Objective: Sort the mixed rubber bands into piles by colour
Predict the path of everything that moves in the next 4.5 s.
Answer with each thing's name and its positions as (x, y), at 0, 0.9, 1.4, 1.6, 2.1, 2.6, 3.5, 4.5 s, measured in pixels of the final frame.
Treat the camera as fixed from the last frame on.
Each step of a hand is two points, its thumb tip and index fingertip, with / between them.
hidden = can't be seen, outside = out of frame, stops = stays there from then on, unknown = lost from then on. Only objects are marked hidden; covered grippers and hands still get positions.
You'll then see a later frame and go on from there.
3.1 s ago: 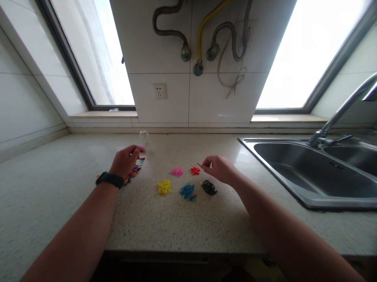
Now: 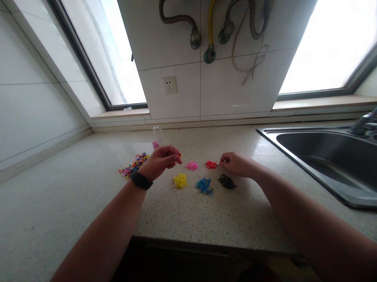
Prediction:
left hand: (180, 156)/(178, 157) (176, 161)/(180, 158) (177, 162)/(180, 160) (177, 161)/(179, 160) (176, 160)/(178, 160) (178, 161)/(177, 159) (178, 162)/(174, 161) (176, 161)/(174, 164)

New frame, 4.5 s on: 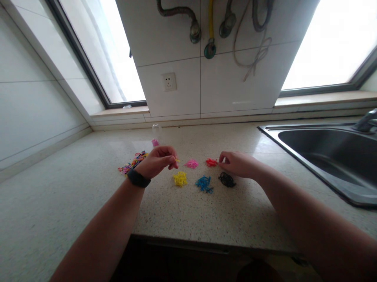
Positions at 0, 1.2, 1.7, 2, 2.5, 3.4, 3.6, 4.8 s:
yellow rubber band: (177, 161) (175, 163) (176, 162) (176, 160) (176, 159) (179, 164) (180, 170) hidden
left hand: (175, 159)/(173, 162) (174, 160)/(173, 164) (174, 157)/(172, 166) (175, 155)/(172, 165) (174, 154)/(174, 164) (180, 163)/(176, 169) (181, 168)/(176, 174) (155, 146)/(152, 153)

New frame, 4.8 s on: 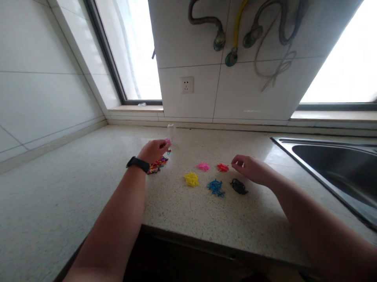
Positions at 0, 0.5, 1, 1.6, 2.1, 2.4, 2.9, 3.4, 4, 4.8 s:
black rubber band: (169, 151) (169, 151) (169, 151) (169, 150) (194, 149) (239, 145) (241, 159) (244, 162) (241, 162) (236, 178)
left hand: (170, 145)/(166, 152) (162, 139)/(161, 146) (162, 138)/(161, 144) (163, 138)/(162, 144) (165, 140)/(164, 146) (166, 140)/(164, 146) (164, 141)/(163, 146) (165, 141)/(164, 146) (166, 141)/(165, 147) (169, 143)/(167, 149)
right hand: (233, 165)/(233, 167) (200, 156)/(198, 154) (173, 154)/(171, 150) (171, 151)/(171, 151) (197, 152)/(196, 151) (241, 150)/(242, 149) (242, 163)/(243, 161) (247, 165)/(247, 162) (245, 165)/(243, 162) (238, 177)/(236, 177)

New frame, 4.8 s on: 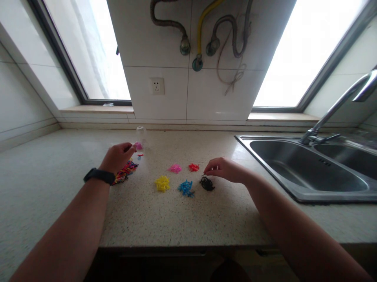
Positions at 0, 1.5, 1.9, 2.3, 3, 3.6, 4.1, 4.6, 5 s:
red rubber band: (140, 154) (140, 154) hidden hidden hidden (158, 151) (170, 161) (183, 172) (188, 174)
left hand: (137, 146)/(136, 153) (136, 153)/(139, 151) (138, 155)/(139, 154) (138, 155)/(137, 156) (136, 153)/(135, 154) (157, 151)/(156, 150) (172, 164)/(169, 162) (180, 174)/(180, 171) (183, 177)/(185, 174)

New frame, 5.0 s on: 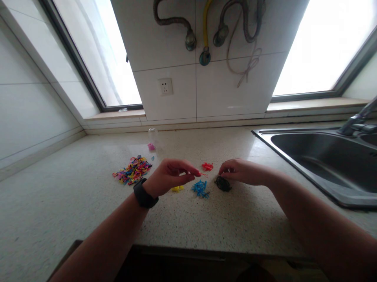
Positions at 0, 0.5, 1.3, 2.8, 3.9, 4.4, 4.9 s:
red rubber band: (201, 175) (201, 178) (208, 168) hidden hidden hidden hidden
left hand: (196, 178)/(198, 175) (197, 177)/(194, 174) (203, 180)/(210, 169) (152, 146)/(148, 158) (137, 141)/(147, 154) (139, 141)/(148, 154) (141, 141)/(150, 154)
right hand: (222, 176)/(221, 177) (223, 176)/(220, 177) (224, 177)/(221, 177) (223, 173)/(221, 175) (157, 165)/(153, 160) unknown

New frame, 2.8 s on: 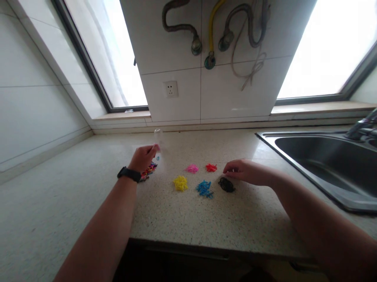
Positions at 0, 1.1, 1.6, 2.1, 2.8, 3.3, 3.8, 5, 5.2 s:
blue rubber band: (158, 158) (158, 158) (157, 160) (156, 162) (190, 159) (207, 163) (207, 167) stops
left hand: (158, 146)/(154, 158) (144, 141)/(153, 154) (146, 141)/(154, 154) stops
right hand: (226, 174)/(225, 176) (162, 165)/(158, 160) unknown

